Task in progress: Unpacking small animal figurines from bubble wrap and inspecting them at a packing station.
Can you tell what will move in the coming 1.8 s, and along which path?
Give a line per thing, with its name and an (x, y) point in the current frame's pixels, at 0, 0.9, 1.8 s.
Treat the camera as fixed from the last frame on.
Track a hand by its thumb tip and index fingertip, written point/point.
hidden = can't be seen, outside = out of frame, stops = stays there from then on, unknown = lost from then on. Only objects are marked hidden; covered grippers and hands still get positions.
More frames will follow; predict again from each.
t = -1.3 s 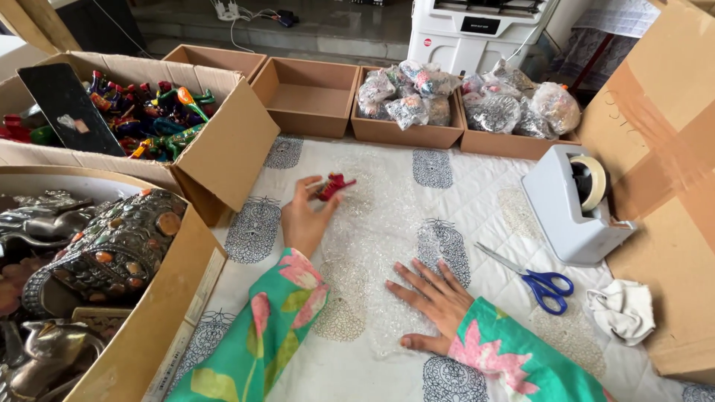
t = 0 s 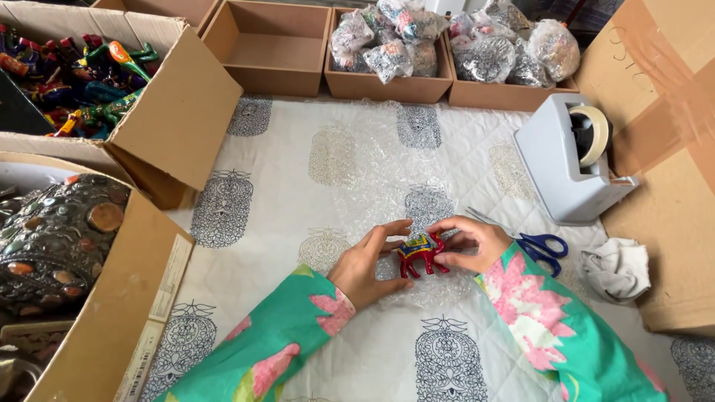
left hand: (410, 289)/(407, 223) (416, 313)/(414, 258) (410, 280)/(407, 270)
right hand: (440, 262)/(432, 230) (442, 269)/(423, 228) (424, 295)/(424, 247)

